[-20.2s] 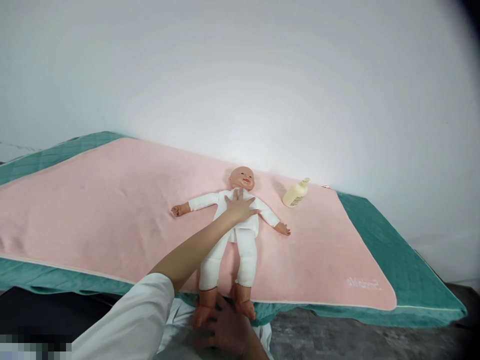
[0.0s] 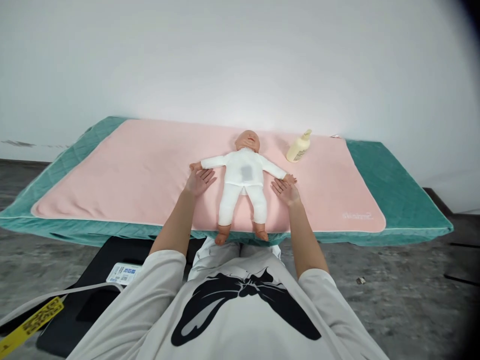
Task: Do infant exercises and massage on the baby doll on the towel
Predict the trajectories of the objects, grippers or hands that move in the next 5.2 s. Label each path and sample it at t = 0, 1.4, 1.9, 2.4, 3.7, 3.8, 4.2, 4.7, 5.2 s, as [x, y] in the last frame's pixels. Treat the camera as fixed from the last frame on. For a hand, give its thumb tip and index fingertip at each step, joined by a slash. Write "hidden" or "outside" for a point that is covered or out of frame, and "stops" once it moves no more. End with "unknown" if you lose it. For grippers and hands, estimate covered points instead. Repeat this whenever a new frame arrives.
left hand: [198, 165]/[207, 166] [243, 123]/[245, 134] [238, 124]/[243, 133] [243, 125]/[244, 129] [241, 132]/[238, 130] [241, 133]/[238, 130] [239, 133]/[237, 130] [236, 131]/[236, 131] [242, 133]/[237, 131]
right hand: [286, 180]/[282, 178] [260, 128]/[254, 135] [256, 129]/[252, 135] [251, 131]/[250, 133] [247, 134]/[251, 132] stops

